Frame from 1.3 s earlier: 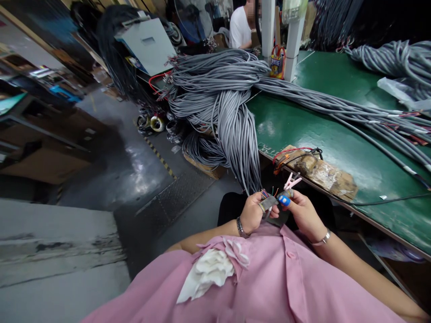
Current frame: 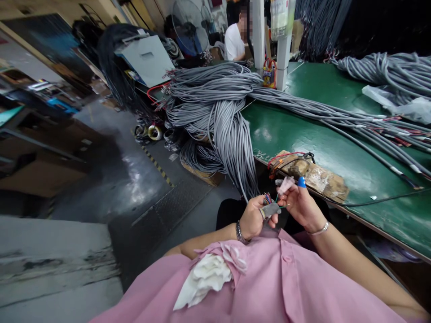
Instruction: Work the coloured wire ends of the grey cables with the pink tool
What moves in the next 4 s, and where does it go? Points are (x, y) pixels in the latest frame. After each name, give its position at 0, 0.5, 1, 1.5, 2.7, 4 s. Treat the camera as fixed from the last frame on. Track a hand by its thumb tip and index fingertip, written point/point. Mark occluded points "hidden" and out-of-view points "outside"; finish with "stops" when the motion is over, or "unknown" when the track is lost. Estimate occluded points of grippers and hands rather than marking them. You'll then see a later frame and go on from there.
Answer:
grey cable with coloured wire ends: (268, 199) (267, 195) (268, 195) (265, 198) (268, 194) (253, 194)
left hand: (277, 203)/(276, 209) (277, 198)/(275, 204) (278, 198)/(276, 203) (275, 202)/(273, 207) (274, 200)/(272, 201) (261, 195)/(262, 200)
right hand: (298, 179)/(283, 187) (294, 182)/(290, 190) (295, 178)/(283, 185) (296, 179)/(283, 184) (291, 181)/(284, 186) (294, 190)/(283, 195)

